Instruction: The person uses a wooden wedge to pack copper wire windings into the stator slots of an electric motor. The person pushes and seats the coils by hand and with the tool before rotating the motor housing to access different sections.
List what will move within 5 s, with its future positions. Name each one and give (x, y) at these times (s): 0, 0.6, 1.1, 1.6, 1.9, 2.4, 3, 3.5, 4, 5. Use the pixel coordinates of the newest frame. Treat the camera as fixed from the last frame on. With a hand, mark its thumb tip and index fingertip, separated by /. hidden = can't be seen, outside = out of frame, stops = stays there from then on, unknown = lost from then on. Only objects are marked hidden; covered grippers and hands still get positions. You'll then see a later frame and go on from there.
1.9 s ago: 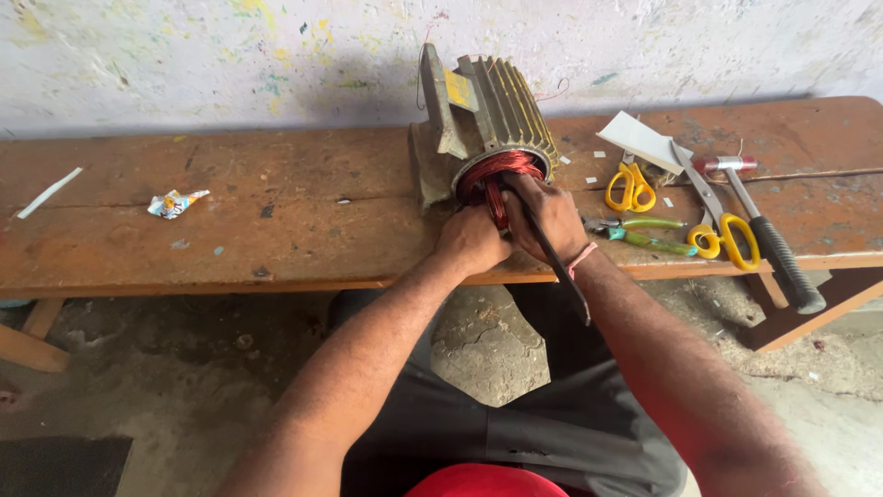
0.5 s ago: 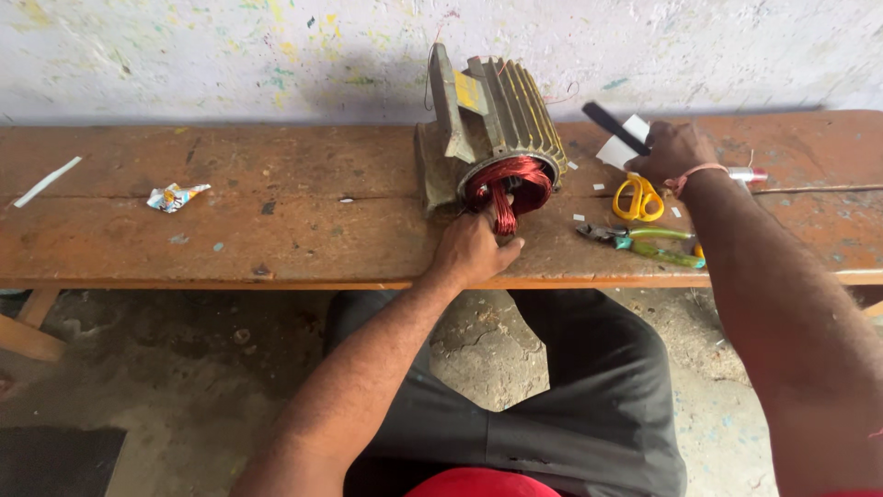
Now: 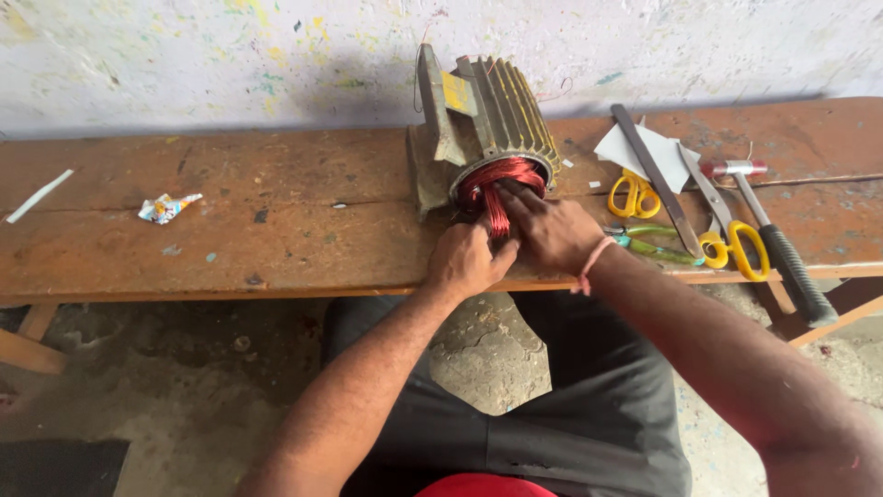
left hand: (517, 241)/(496, 220) (493, 239)/(490, 217) (489, 243)/(485, 229) (509, 237)/(496, 228) (496, 233)/(488, 231) (474, 206)/(485, 213) (481, 216)/(490, 218) (477, 222)/(486, 212) (494, 248)/(490, 205) (508, 251)/(501, 214)
right hand: (514, 243)/(500, 190) (512, 251)/(503, 217) (501, 251)/(501, 212) (510, 246)/(496, 213) (500, 244)/(499, 219) (507, 258)/(504, 206) (514, 254)/(516, 198) (515, 262)/(512, 194) (514, 252)/(510, 195) (504, 263)/(504, 190)

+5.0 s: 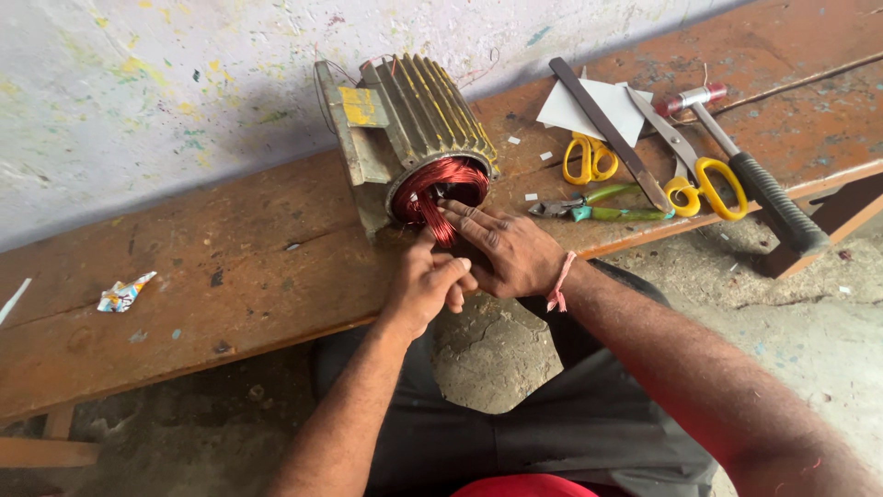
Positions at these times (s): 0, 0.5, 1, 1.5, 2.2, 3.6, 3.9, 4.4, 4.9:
left hand: (466, 262)/(454, 221) (454, 245)/(459, 209) (443, 242)/(456, 212) (458, 241)/(461, 209) (461, 239)/(465, 210) (478, 245)/(469, 223) (475, 241)/(466, 229) (462, 237)/(459, 216) (466, 240)/(469, 220)

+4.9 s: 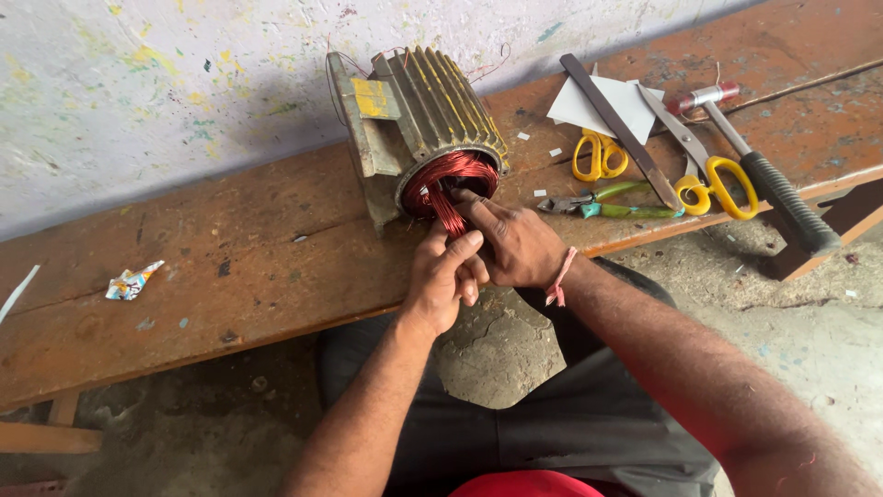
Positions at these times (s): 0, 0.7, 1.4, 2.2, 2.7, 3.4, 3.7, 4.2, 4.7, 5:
left hand: (474, 235)/(477, 215) (478, 250)/(474, 212) (475, 249)/(458, 217) (449, 235)/(447, 208) (446, 226)/(437, 204) (448, 233)/(437, 229) (443, 230)/(437, 220) (452, 236)/(445, 219) (470, 241)/(466, 212) (476, 229)/(486, 247)
right hand: (468, 271)/(457, 200) (465, 271)/(456, 189) (465, 251)/(456, 201) (461, 230)/(456, 209) (463, 233)/(451, 202) (465, 231)/(458, 204) (462, 243)/(439, 209) (459, 247)/(462, 211) (470, 255)/(461, 209) (468, 266)/(464, 221)

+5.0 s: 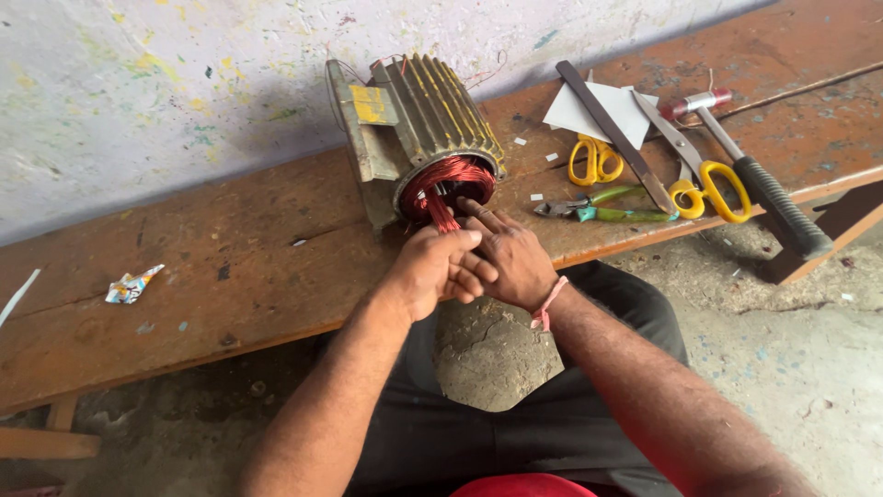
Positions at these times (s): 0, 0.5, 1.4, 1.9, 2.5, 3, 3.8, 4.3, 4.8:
left hand: (472, 234)/(483, 251) (475, 221)/(487, 240) (484, 241)/(474, 260) (485, 274)/(463, 249) (484, 265)/(467, 259) (482, 264)/(442, 244) (490, 245)/(479, 244) (491, 266)/(472, 230) (491, 279)/(461, 238)
right hand: (465, 270)/(461, 225) (465, 273)/(453, 222) (464, 259)/(455, 214) (455, 256)/(449, 182) (458, 249)/(448, 187) (450, 246)/(453, 191) (460, 275)/(458, 202) (461, 267)/(462, 198) (476, 254)/(458, 194)

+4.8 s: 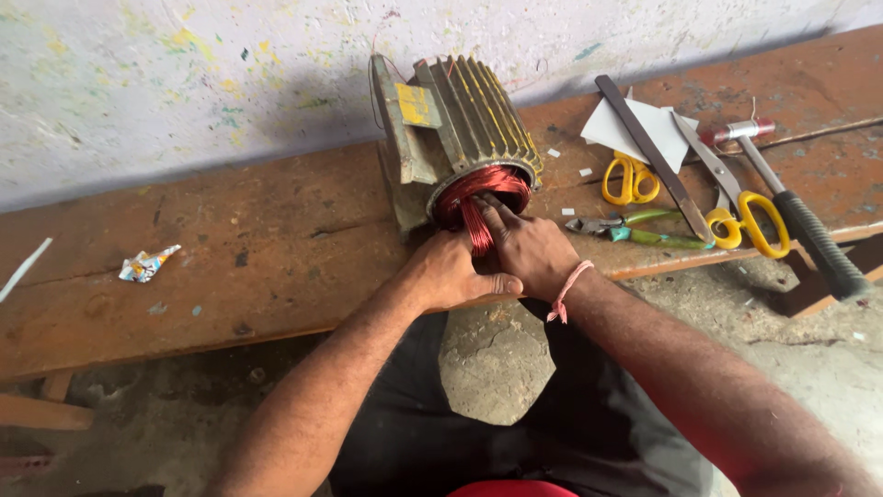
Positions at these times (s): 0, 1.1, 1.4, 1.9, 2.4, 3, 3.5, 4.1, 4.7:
finned electric motor housing: (455, 134) (455, 134) (455, 134) (455, 134) (461, 130) (400, 152) (396, 155) (418, 128) (444, 130)
copper wire windings: (473, 203) (471, 204) (473, 201) (474, 204) (481, 203) (345, 218) (299, 209) (463, 184) (464, 193)
left hand: (517, 294)/(485, 248) (491, 260)/(483, 253) (489, 260)/(476, 241) (407, 151)/(337, 109) (415, 115)/(384, 98) (334, 81)/(336, 81) (375, 202)/(302, 187) (326, 97)/(353, 98) (355, 160)/(346, 145)
right hand: (499, 265)/(487, 203) (493, 263)/(487, 216) (503, 252)/(493, 220) (501, 257)/(484, 211) (498, 46)/(494, 63) (459, 145)/(488, 130) (450, 198)/(488, 179) (372, 285)/(420, 198) (643, 178)/(646, 171)

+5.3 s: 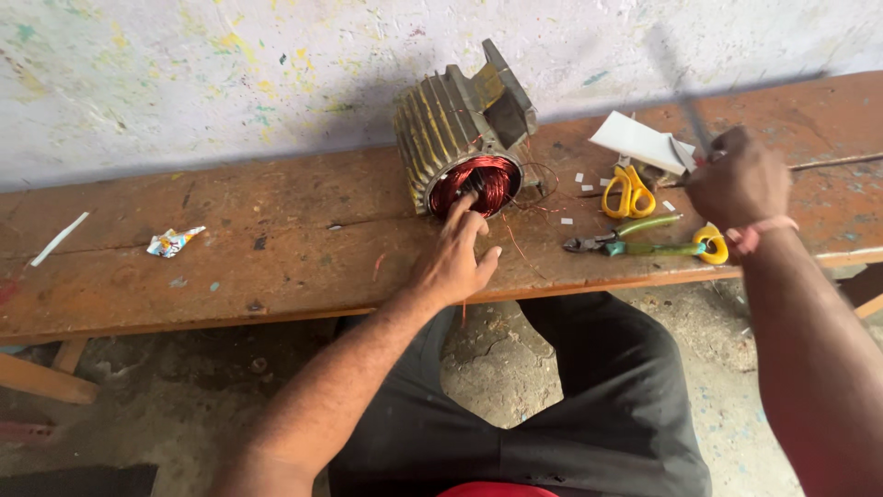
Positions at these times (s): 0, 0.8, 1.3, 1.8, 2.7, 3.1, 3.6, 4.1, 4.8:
long flat dark wedge stick: (701, 135) (555, 285) (618, 312) (567, 219) (591, 210) (608, 266) (610, 255) (553, 219) (612, 212)
left hand: (499, 250)/(483, 228) (452, 219)/(450, 207) (492, 254)/(476, 210) (497, 247)/(477, 191) (507, 227)/(471, 164) (503, 239)/(478, 182) (497, 228)/(471, 186) (500, 234)/(478, 195) (499, 231)/(467, 184)
right hand: (698, 168)/(714, 155) (615, 286)/(604, 263) (585, 310)/(579, 293) (512, 210)/(510, 192) (525, 209)/(520, 199) (542, 264)/(537, 251) (526, 238)/(522, 214) (503, 197)/(495, 179) (537, 216)/(525, 201)

